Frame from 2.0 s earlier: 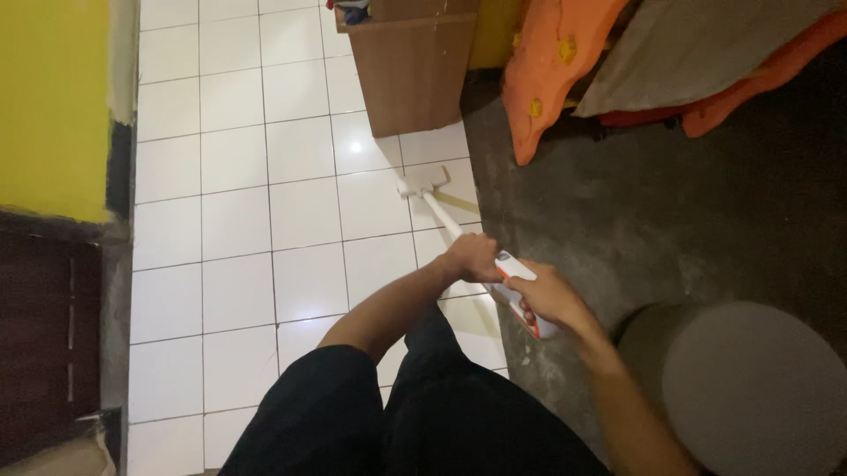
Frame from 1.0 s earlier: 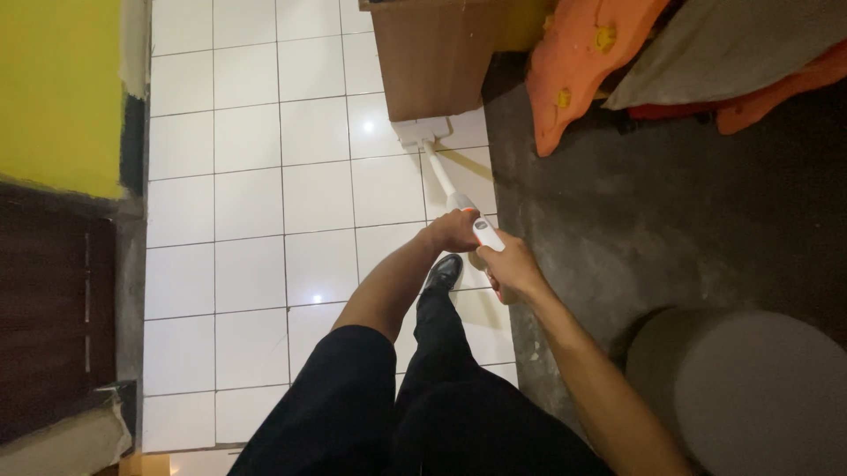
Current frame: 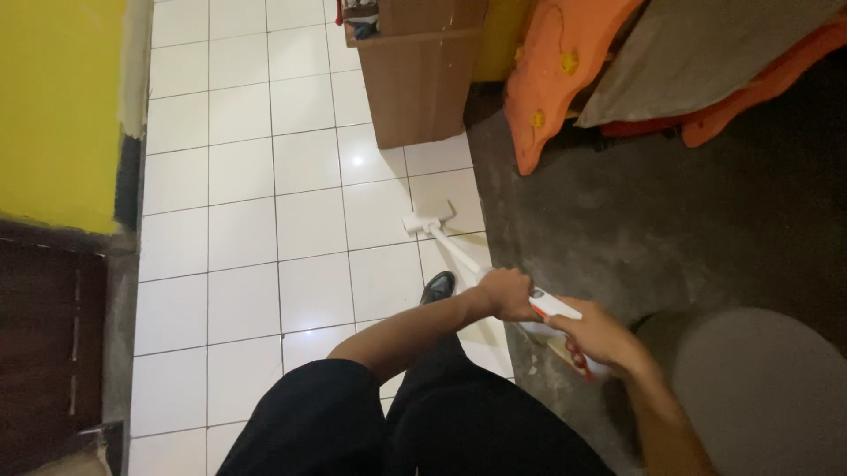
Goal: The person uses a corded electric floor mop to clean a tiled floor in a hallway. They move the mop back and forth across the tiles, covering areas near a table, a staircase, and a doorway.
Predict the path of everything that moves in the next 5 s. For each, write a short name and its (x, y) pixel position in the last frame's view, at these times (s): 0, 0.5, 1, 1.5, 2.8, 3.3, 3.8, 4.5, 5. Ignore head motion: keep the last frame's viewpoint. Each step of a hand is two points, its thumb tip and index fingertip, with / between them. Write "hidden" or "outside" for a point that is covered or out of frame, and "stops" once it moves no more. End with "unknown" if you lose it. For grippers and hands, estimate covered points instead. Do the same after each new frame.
white electric floor mop: (483, 278) (473, 268) (437, 229) (416, 210) (455, 234) (480, 265) (470, 231) (445, 182) (445, 168)
left hand: (547, 323)/(520, 301) (530, 311)/(500, 290) (470, 274)/(457, 257) (440, 251)/(436, 235) (501, 279)/(483, 262) (531, 310)/(509, 286) (510, 281)/(491, 262) (480, 237)/(465, 220) (485, 218)/(488, 194)
right hand: (548, 319)/(542, 305) (531, 307)/(522, 296) (465, 272)/(462, 265) (431, 247)/(430, 237) (490, 265)/(492, 270) (528, 294)/(523, 299) (510, 270)/(503, 266) (476, 219)/(475, 212) (478, 202)/(478, 195)

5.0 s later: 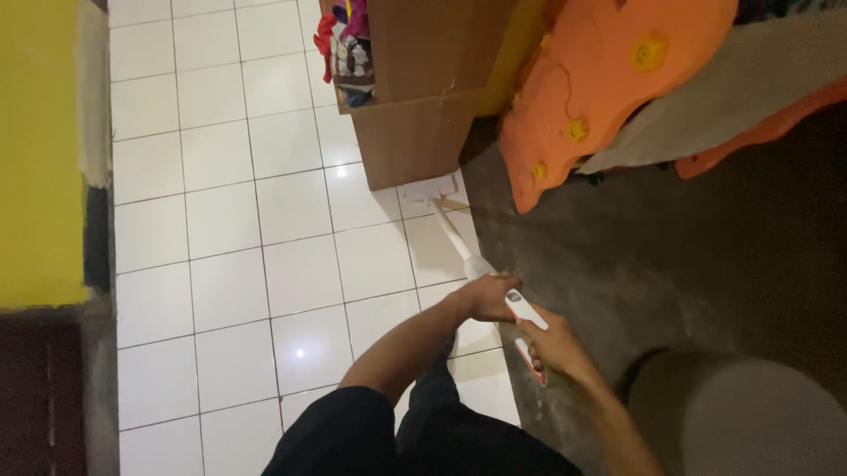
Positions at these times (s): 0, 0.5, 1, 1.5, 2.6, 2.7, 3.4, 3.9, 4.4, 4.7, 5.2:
white electric floor mop: (475, 268) (485, 256) (497, 278) (505, 313) (479, 284) (478, 283) (497, 321) (528, 387) (545, 421) (532, 394) (489, 348)
left hand: (520, 321)/(518, 289) (526, 305)/(517, 283) (548, 323)/(535, 296) (561, 352)/(550, 319) (524, 326)/(514, 301) (522, 326)/(516, 296) (540, 365)/(531, 333) (594, 446)/(570, 401) outside/(590, 442) (595, 452)/(571, 410) (532, 393)/(526, 363)
right hand: (521, 321)/(515, 304) (534, 301)/(528, 288) (554, 319)/(545, 309) (570, 355)/(557, 343) (530, 332)/(524, 315) (527, 332)/(520, 317) (552, 379)/(542, 356) (601, 456)/(589, 428) outside/(620, 473) (609, 472)/(595, 440) (542, 412)/(530, 385)

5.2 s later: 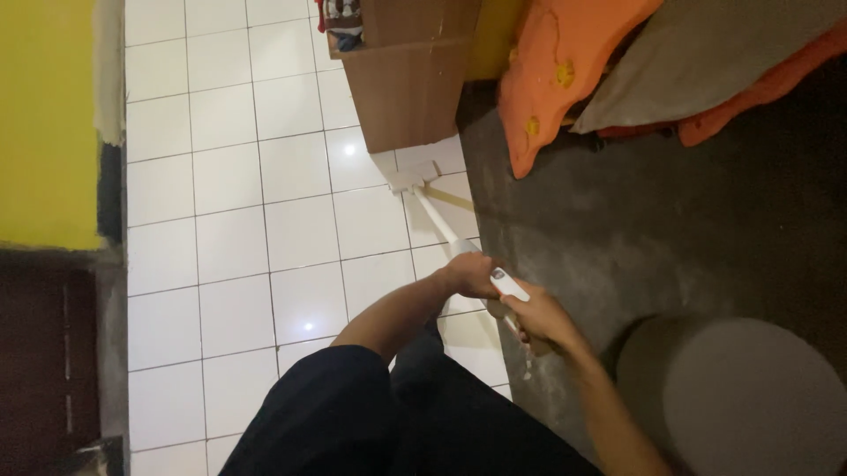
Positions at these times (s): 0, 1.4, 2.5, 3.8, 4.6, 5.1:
white electric floor mop: (462, 250) (513, 282) (487, 244) (479, 190) (518, 336) (563, 474)
left hand: (504, 297)/(500, 274) (571, 339)/(551, 311) (526, 295)/(519, 272) (513, 248)/(505, 225) (562, 415)/(556, 372) outside
right hand: (506, 297)/(498, 279) (577, 337)/(570, 320) (530, 286)/(522, 281) (512, 232)/(514, 222) (569, 415)/(562, 398) outside

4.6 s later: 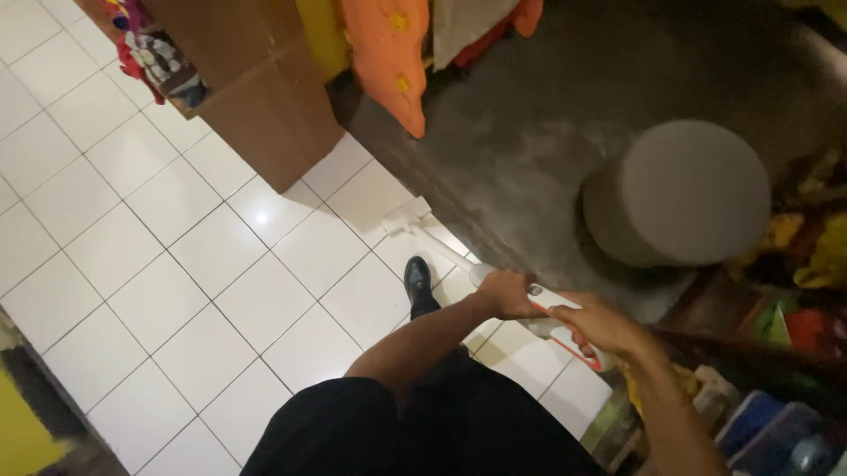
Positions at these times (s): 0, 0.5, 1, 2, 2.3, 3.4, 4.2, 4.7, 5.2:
white electric floor mop: (483, 276) (578, 363) (589, 397) (491, 335) (485, 367) outside outside outside outside
left hand: (552, 317)/(530, 287) (669, 430)/(628, 397) outside/(641, 439) (521, 414)/(513, 380) (494, 460)/(493, 420) outside outside outside outside
right hand: (554, 312)/(543, 303) (683, 420)/(674, 411) (693, 475)/(692, 462) (533, 413)/(536, 392) (505, 448)/(512, 439) outside outside outside outside

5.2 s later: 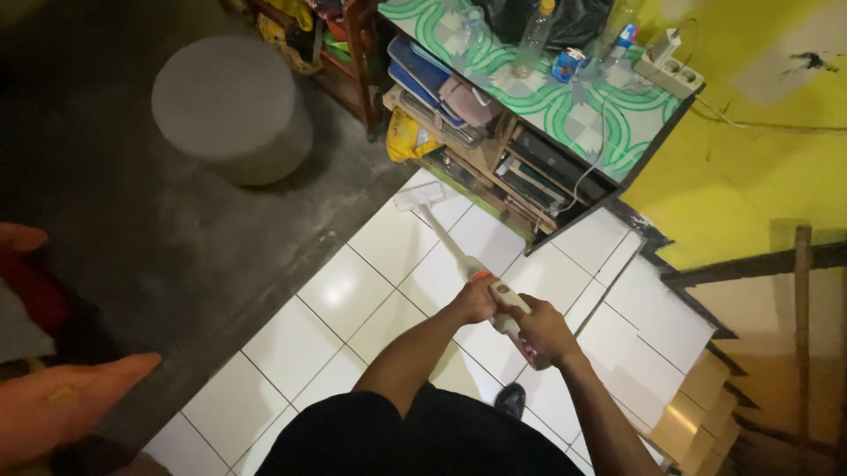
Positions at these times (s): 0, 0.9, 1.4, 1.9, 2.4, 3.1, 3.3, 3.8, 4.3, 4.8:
white electric floor mop: (472, 270) (584, 316) (595, 317) (547, 270) (504, 239) (522, 265) (537, 278) (590, 314) (576, 299) (530, 266)
left hand: (507, 305)/(508, 287) (626, 362)/(608, 342) (654, 368)/(627, 338) (585, 309)/(565, 287) (545, 275)/(528, 256) (561, 302)/(544, 284) (579, 319)/(563, 295) (646, 361)/(625, 333) (631, 343)/(607, 312) (571, 300)/(551, 275)
right hand: (511, 304)/(511, 304) (648, 359)/(636, 356) (676, 364)/(661, 352) (603, 304)/(591, 300) (553, 260)/(549, 269) (573, 297)/(566, 295) (600, 313)/(589, 305) (670, 354)/(654, 351) (654, 340)/(643, 325) (581, 301)/(575, 289)

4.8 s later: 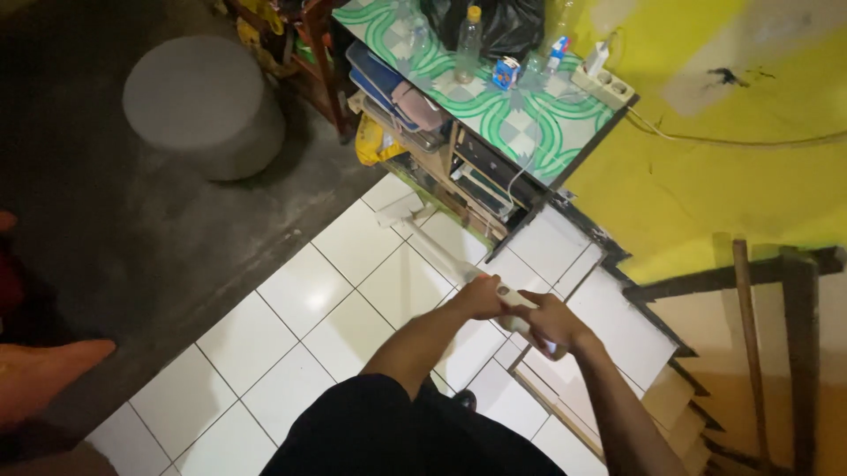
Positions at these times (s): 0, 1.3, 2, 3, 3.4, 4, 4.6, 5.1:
white electric floor mop: (471, 276) (483, 280) (546, 325) (458, 268) (424, 252) (453, 279) (512, 328) (498, 310)
left hand: (514, 311)/(498, 286) (530, 315)/(509, 287) (613, 366)/(580, 328) (506, 302)/(488, 279) (472, 284)/(455, 263) (503, 311)/(484, 288) (568, 366)/(543, 335) (556, 343)/(531, 315)
right hand: (511, 311)/(511, 299) (532, 313)/(529, 299) (623, 358)/(615, 353) (500, 300)/(502, 286) (465, 275)/(461, 271) (498, 301)/(498, 297) (570, 355)/(565, 356) (564, 337)/(559, 326)

